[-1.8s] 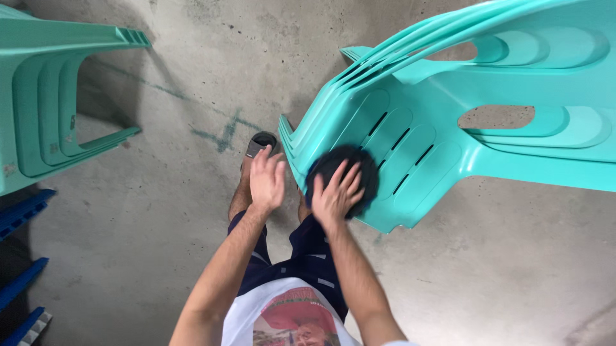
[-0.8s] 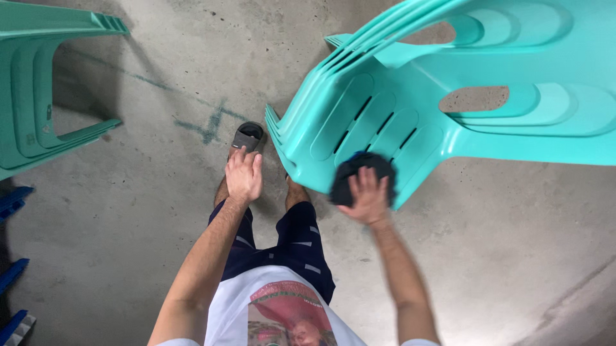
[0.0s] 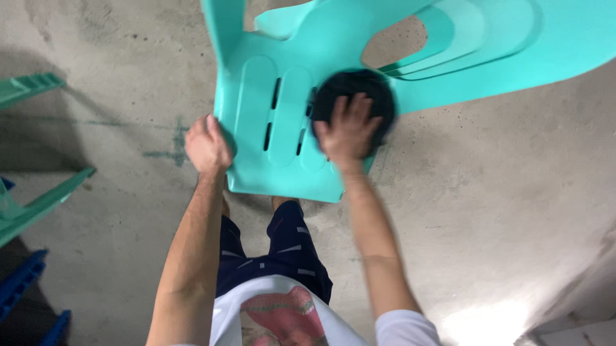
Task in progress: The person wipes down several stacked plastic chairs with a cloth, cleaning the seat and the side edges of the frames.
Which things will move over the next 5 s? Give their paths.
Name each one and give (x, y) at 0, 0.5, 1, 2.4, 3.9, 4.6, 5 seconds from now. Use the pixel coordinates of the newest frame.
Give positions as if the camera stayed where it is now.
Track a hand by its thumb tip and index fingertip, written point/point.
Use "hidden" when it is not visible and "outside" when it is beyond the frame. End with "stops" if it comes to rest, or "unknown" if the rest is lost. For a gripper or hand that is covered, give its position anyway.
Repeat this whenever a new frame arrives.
dark round cleaning cloth: (353, 112) (368, 100) (372, 129) (274, 141) (336, 115) (363, 102) (360, 161)
right hand: (319, 129)/(341, 104) (339, 109)/(363, 84) (356, 128)/(394, 129) (250, 140)/(278, 115) (305, 120)/(338, 91) (326, 117)/(351, 83) (336, 177)/(357, 149)

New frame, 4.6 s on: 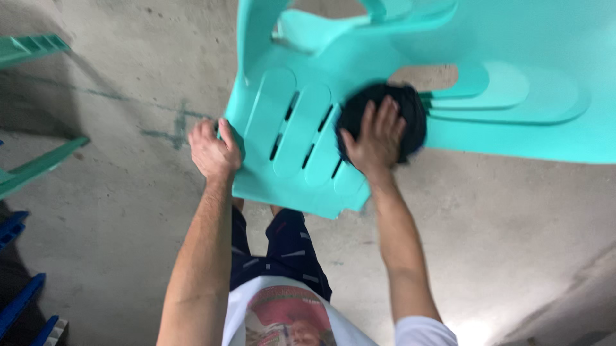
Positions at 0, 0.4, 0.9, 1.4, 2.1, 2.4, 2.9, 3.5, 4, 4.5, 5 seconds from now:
dark round cleaning cloth: (382, 123) (368, 178) (324, 139) (241, 124) (243, 128) (254, 85) (327, 59) outside (444, 112) (330, 142) (326, 127)
left hand: (223, 122)/(214, 122) (223, 123)/(215, 124) (206, 121)/(204, 114) (147, 145)/(178, 137) (170, 135)/(192, 135) (168, 136)/(190, 136) (232, 165)/(174, 119) (239, 155)/(180, 100) (210, 133)/(180, 112) (238, 171)/(173, 117) (231, 172)/(168, 119)
right hand: (343, 133)/(373, 103) (343, 190)/(367, 165) (293, 144)/(318, 117) (205, 116)/(257, 95) (216, 116)/(265, 96) (219, 61)/(274, 53) (287, 71)/(315, 37) outside (435, 96)/(460, 98) (303, 141)/(329, 119) (298, 123)/(328, 105)

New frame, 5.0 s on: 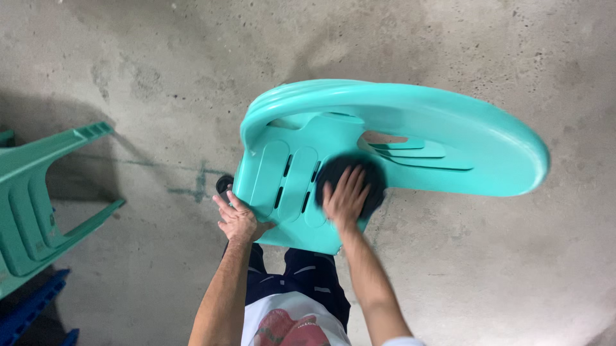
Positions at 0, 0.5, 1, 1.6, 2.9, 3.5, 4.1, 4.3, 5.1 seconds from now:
dark round cleaning cloth: (350, 185) (318, 176) (310, 170) (377, 202) (552, 153) (467, 72) (379, 195) (353, 227) (364, 200)
left hand: (275, 228)/(226, 191) (273, 231)/(225, 193) (269, 241)/(236, 198) (254, 211)/(254, 202) (279, 220)/(229, 187) (276, 220)/(227, 189) (274, 228)/(227, 198) (277, 229)/(230, 199) (280, 233)/(230, 201)
right hand: (327, 184)/(350, 167) (296, 171)/(325, 156) (288, 165)/(317, 151) (354, 203)/(376, 186) (483, 128)/(566, 136) (362, 109)/(425, 57) (377, 184)/(401, 187) (333, 219)/(356, 204) (343, 196)/(368, 183)

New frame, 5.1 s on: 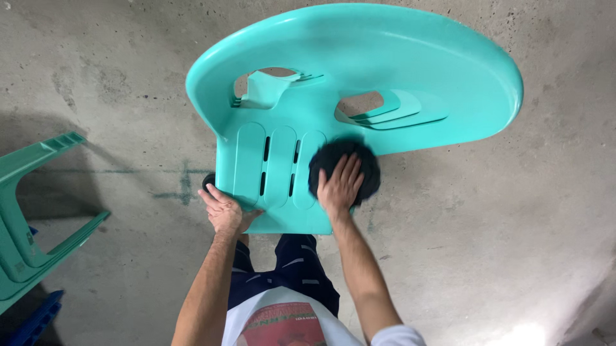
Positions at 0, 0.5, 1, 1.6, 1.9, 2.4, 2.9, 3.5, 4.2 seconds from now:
dark round cleaning cloth: (344, 173) (302, 182) (284, 173) (283, 197) (308, 138) (270, 173) (236, 216) (247, 188) (252, 193)
left hand: (261, 215)/(206, 187) (260, 216)/(204, 187) (237, 200)/(211, 188) (220, 210)/(226, 200) (219, 214)/(222, 205) (221, 227)/(226, 219) (264, 219)/(237, 211) (250, 190)/(248, 179) (257, 212)/(264, 209)
right hand: (321, 171)/(346, 155) (280, 181)/(303, 162) (262, 169)/(288, 151) (270, 183)/(295, 167) (289, 127)/(321, 119) (252, 172)/(273, 147) (262, 156)/(267, 141) (254, 153)/(274, 127) (239, 154)/(259, 123)

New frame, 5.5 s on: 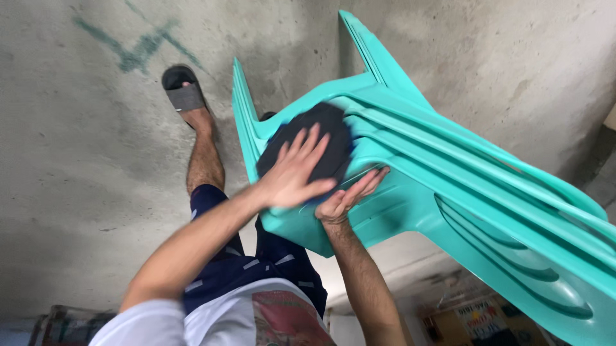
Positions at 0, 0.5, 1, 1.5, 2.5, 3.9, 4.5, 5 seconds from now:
dark round cleaning cloth: (308, 152) (260, 130) (277, 168) (299, 185) (414, 156) outside outside (405, 161)
left hand: (330, 188)/(324, 136) (277, 137)/(267, 118) (293, 191)/(290, 161) (313, 223)/(316, 195) (286, 133)/(267, 108) (284, 90)/(266, 74) (274, 84)/(253, 66) (281, 96)/(266, 75)
right hand: (342, 189)/(375, 170) (348, 182)/(385, 164) (350, 179)/(382, 161) (357, 178)/(356, 159) (384, 144)/(428, 142) outside outside (413, 152)/(422, 167)

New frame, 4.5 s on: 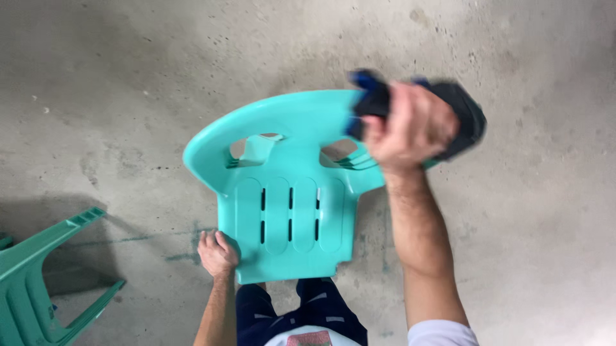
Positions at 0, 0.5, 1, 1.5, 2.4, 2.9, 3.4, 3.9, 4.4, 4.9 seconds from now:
dark round cleaning cloth: (424, 115) (353, 197) (336, 182) (298, 249) (262, 255) (240, 228) (301, 263) (300, 263) (337, 239) (369, 176)
left hand: (219, 232)/(214, 232) (219, 235)/(215, 231) (219, 239)/(213, 235) (220, 240)/(214, 236) (212, 248)/(204, 240) (210, 249)/(201, 239) (208, 247)/(200, 241) (214, 240)/(206, 242) (213, 241)/(206, 244) (214, 230)/(206, 234)
right hand: (368, 119)/(399, 79) (347, 189)/(375, 188) (306, 173)/(330, 159) (271, 255)/(289, 229) (242, 241)/(265, 222) (220, 221)/(243, 199) (283, 295)/(278, 263) (277, 298)/(272, 269) (304, 242)/(326, 221) (376, 171)/(395, 171)

